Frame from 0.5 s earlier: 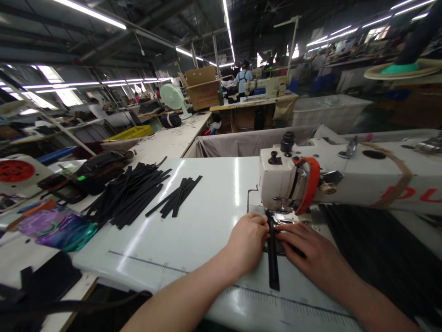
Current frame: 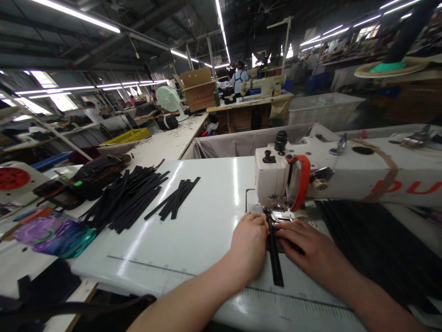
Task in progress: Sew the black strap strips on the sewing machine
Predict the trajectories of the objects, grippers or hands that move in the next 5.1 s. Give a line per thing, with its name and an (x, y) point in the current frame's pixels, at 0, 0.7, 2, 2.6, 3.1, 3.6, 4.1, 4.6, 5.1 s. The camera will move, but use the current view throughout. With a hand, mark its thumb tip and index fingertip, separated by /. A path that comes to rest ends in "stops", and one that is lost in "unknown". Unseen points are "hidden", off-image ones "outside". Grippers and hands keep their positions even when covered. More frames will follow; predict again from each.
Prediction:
black strap strip: (274, 249) (270, 229) (269, 217) (270, 217) (266, 213) (249, 198) (249, 201) (254, 210) (265, 231)
left hand: (270, 228)/(273, 237) (268, 223)/(270, 230) (271, 223)/(270, 223) (270, 222)/(268, 226) (259, 217)/(266, 218) (249, 210)/(259, 209) (250, 214)/(259, 212) (261, 226)/(266, 223) (270, 237)/(269, 232)
right hand: (283, 239)/(274, 236) (284, 247)/(276, 251) (284, 235)/(272, 224) (283, 234)/(273, 226) (283, 234)/(272, 225) (283, 236)/(273, 226) (280, 239)/(270, 228) (274, 243)/(263, 231) (279, 244)/(276, 245)

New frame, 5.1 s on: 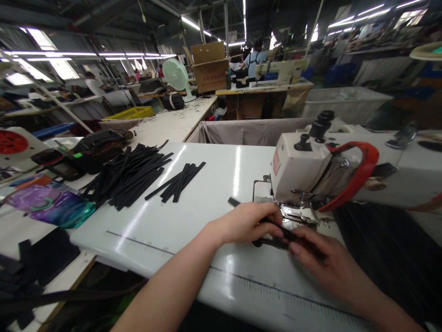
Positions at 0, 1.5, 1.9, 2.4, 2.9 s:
left hand: (282, 234)/(280, 229) (242, 228)/(246, 202) (243, 229)/(248, 205) (245, 225)/(249, 204) (248, 222)/(252, 202)
right hand: (290, 243)/(286, 243) (305, 259)/(294, 266) (306, 260)/(292, 261) (304, 263)/(292, 266) (302, 262)/(290, 260)

